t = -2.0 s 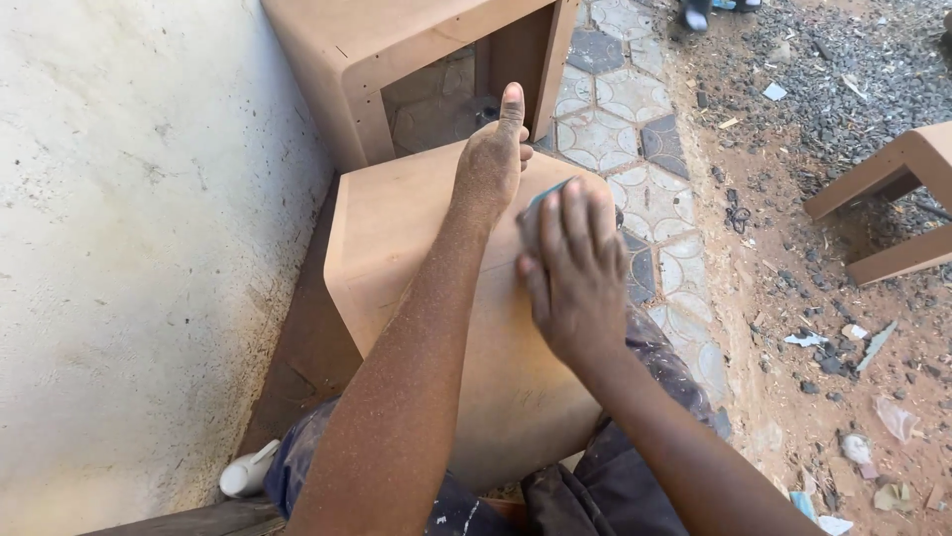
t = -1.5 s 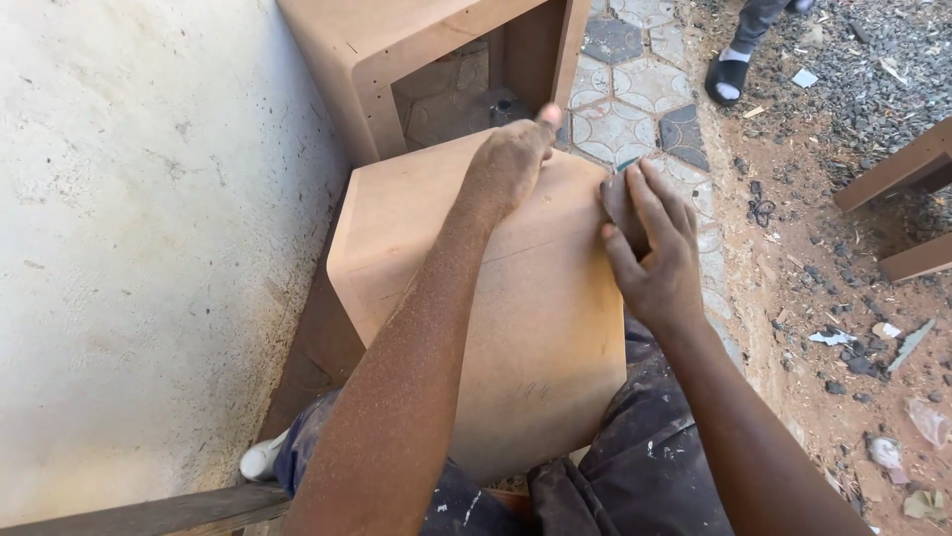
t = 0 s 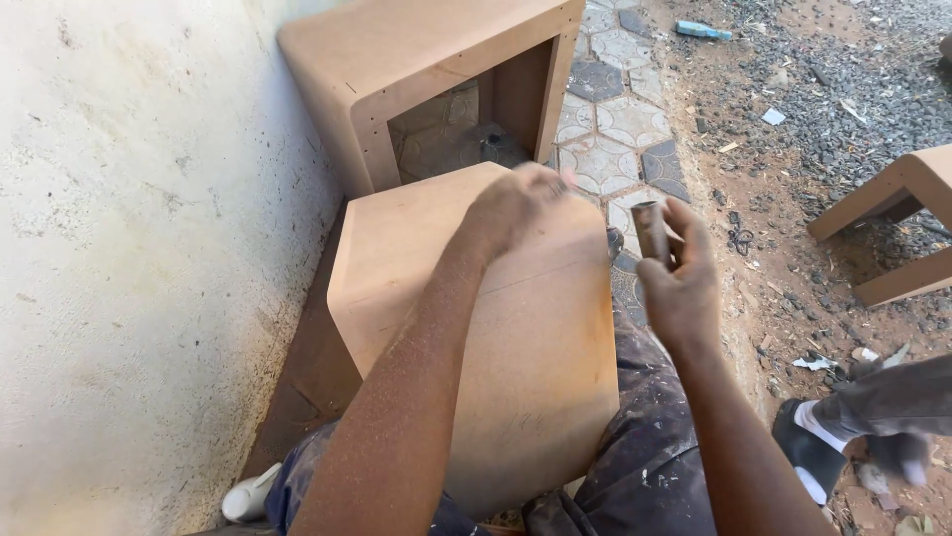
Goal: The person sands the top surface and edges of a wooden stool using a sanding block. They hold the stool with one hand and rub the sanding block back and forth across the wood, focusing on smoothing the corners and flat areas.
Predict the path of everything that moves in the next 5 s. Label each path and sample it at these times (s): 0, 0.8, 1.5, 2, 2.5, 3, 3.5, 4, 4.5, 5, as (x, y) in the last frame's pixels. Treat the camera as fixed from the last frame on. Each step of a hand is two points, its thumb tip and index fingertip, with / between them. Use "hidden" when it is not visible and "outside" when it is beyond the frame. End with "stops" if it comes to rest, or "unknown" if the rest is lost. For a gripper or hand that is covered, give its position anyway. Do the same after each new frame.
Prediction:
sanding block: (652, 235) (572, 282) (585, 276) (619, 214) (518, 260) (572, 235) (621, 228) (590, 226) (558, 223) (624, 272)
left hand: (566, 179)/(563, 183) (563, 169)/(575, 188) (523, 157)/(544, 165) (510, 137)/(529, 156) (470, 119)/(506, 145) (510, 138)/(522, 159) (549, 183)/(549, 194) (514, 128)/(519, 153) (517, 130)/(517, 156) (555, 214)/(557, 204)
right hand: (644, 273)/(669, 196) (552, 249)/(591, 260) (567, 239)/(601, 244) (612, 220)/(617, 196) (513, 283)/(491, 240) (610, 255)/(564, 206) (649, 268)/(627, 210) (538, 210)/(543, 198) (547, 252)/(559, 191) (608, 294)/(623, 236)

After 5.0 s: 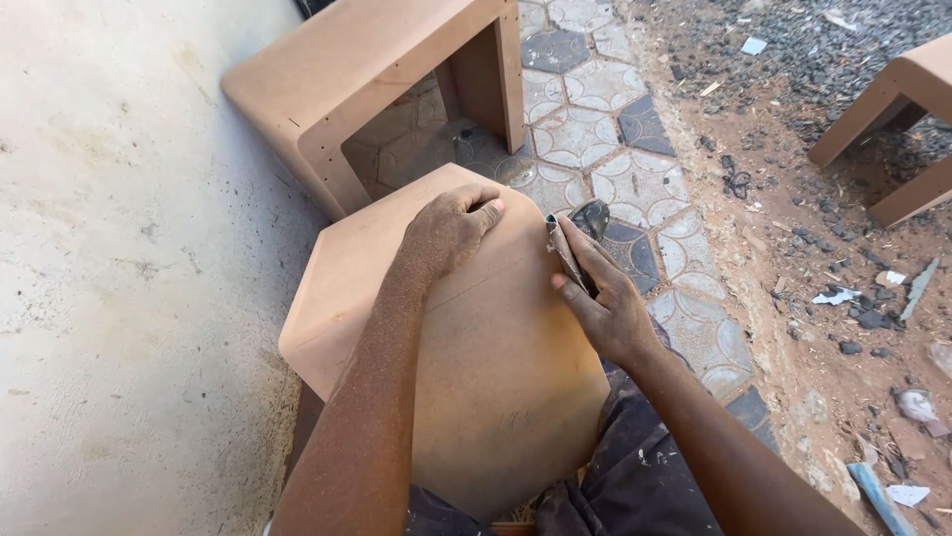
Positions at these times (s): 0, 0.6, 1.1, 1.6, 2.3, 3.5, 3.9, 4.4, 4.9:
sanding block: (568, 256) (508, 211) (646, 308) (598, 302) (547, 222) (564, 298) (570, 289) (562, 285) (554, 282)
left hand: (493, 210)/(498, 198) (463, 160)/(457, 152) (555, 296)/(572, 245) (523, 191)/(507, 192) (498, 211)/(504, 199) (487, 222)/(490, 211) (479, 222)/(487, 211) (474, 219)/(490, 211) (492, 231)/(492, 205)
right hand: (555, 281)/(561, 220) (499, 240)/(496, 182) (631, 327)/(654, 283) (604, 279)/(602, 280) (548, 188)/(537, 186) (557, 270)/(579, 234) (556, 267)/(591, 229) (547, 261)/(586, 222) (535, 258)/(580, 216)

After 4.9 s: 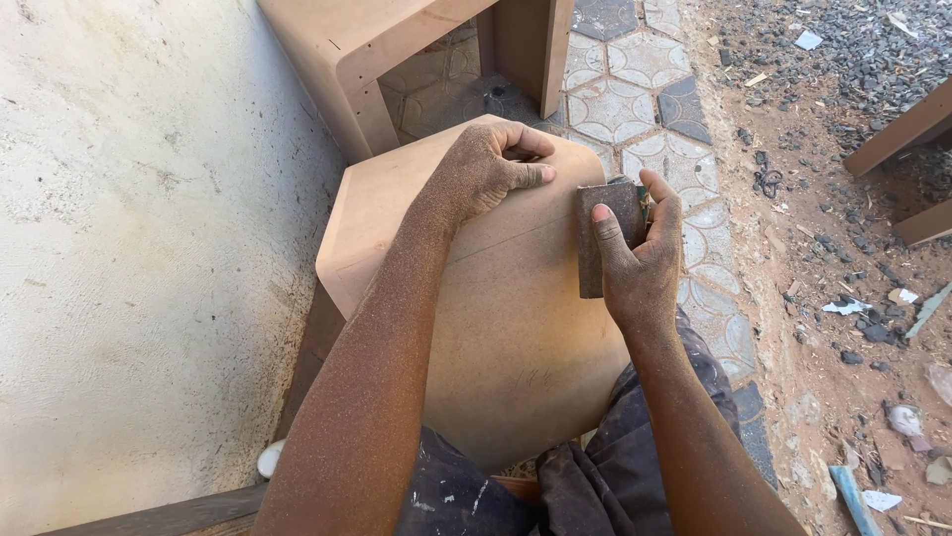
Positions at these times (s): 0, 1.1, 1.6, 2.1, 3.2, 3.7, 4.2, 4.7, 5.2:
sanding block: (608, 238) (609, 195) (549, 206) (551, 205) (569, 200) (631, 186) (589, 142) (546, 133) (580, 198)
left hand: (547, 178)/(551, 151) (538, 155)/(554, 147) (536, 147)/(548, 145) (541, 155)/(547, 151) (525, 151)/(547, 152) (528, 141)/(544, 154) (524, 118)/(538, 128) (505, 86)/(515, 112) (507, 82)/(533, 117)
right hand: (595, 209)/(646, 173) (579, 165)/(629, 121) (530, 171)/(561, 166) (540, 171)/(561, 163) (574, 231)/(583, 163) (619, 214)/(648, 147) (572, 151)/(580, 117) (540, 143)/(559, 121) (587, 237)/(599, 157)

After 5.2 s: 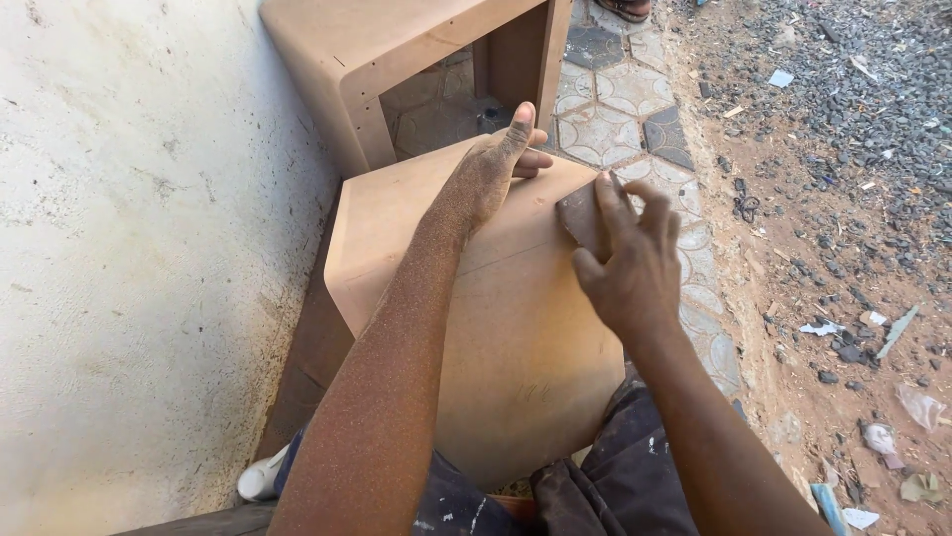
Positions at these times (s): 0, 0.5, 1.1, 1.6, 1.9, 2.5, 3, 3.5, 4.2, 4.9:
sanding block: (588, 216) (572, 221) (634, 202) (629, 199) (598, 165) (592, 163) (596, 166) (594, 165) (596, 168) (617, 193)
left hand: (525, 104)/(542, 138) (536, 114)/(554, 149) (574, 196)/(558, 165) (573, 215)/(559, 168) (573, 217)/(555, 170) (575, 217)/(556, 169) (571, 203)/(550, 166) stops
right hand: (593, 254)/(606, 178) (582, 257)/(567, 185) (611, 191)/(629, 179) (596, 182)/(640, 155) (567, 161)/(613, 135) (563, 162)/(607, 137) (566, 155)/(612, 139) (568, 156)/(613, 139) (570, 161)/(619, 137) (587, 174)/(640, 156)

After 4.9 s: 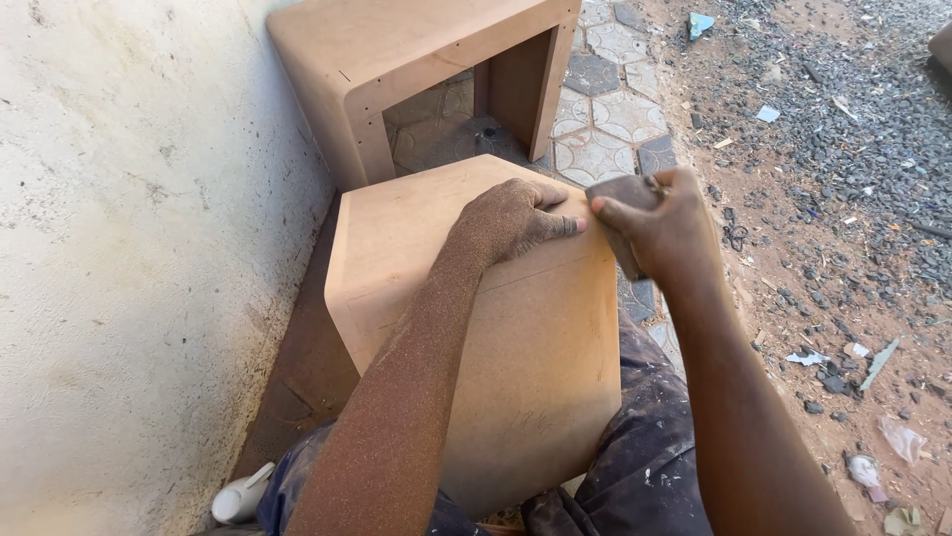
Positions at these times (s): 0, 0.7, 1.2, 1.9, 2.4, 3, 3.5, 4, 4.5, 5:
sanding block: (625, 223) (631, 278) (591, 194) (560, 174) (526, 193) (596, 243) (606, 212) (603, 215) (600, 219) (602, 267)
left hand: (574, 226)/(559, 197) (552, 207)/(562, 196) (532, 200)/(523, 161) (535, 170)/(521, 154) (524, 139)/(507, 145) (543, 168)/(550, 186) (546, 167)/(551, 179) (539, 141)/(508, 144) (546, 149)/(519, 158) (539, 140)/(509, 144)
right hand: (597, 204)/(647, 188) (607, 250)/(659, 239) (558, 179)/(569, 170) (559, 157)/(557, 172) (526, 196)/(525, 180) (571, 264)/(598, 215) (581, 229)/(606, 178) (538, 186)/(544, 182) (583, 229)/(597, 182) (537, 193)/(547, 181)

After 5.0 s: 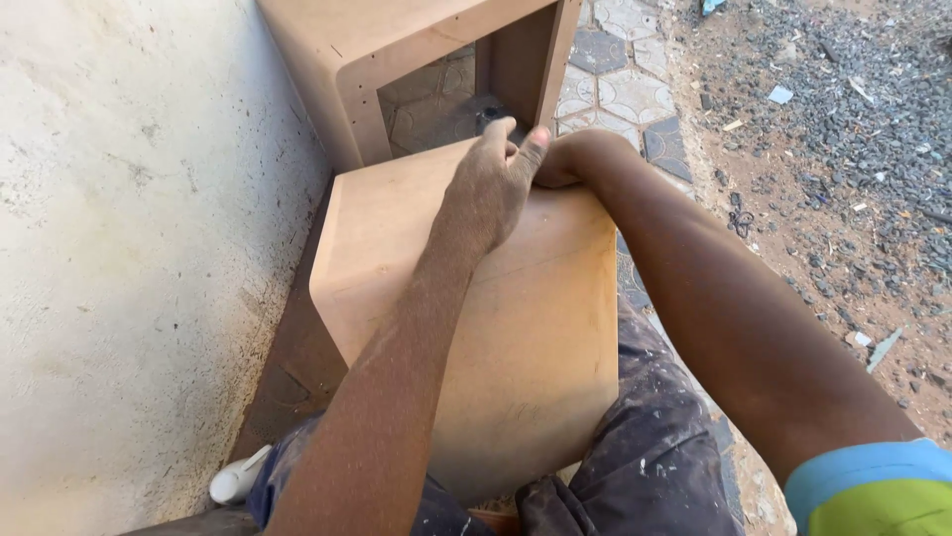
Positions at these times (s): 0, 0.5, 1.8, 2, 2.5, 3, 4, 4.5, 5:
wooden stool: (470, 310) (471, 322) (473, 322) (474, 323) (477, 334) (469, 342) (455, 364) (445, 332) (449, 311)
sanding block: (602, 260) (603, 304) (591, 179) (579, 187) (635, 262) (586, 233) (510, 247) (473, 311) (497, 347)
left hand: (538, 124)/(506, 128) (550, 193)/(527, 184) (532, 158)/(540, 137) (517, 138)/(515, 120) (552, 245)/(543, 204) (410, 244)/(394, 275) (313, 299)/(357, 285) (373, 304)/(386, 290) (399, 322)/(416, 296)
right hand: (537, 180)/(548, 167) (572, 293)/(633, 236) (549, 164)/(556, 190) (528, 174)/(541, 182) (634, 237)/(654, 210) (593, 269)/(588, 217) (490, 295)/(502, 230) (460, 346)/(469, 287) (471, 378)/(495, 310)

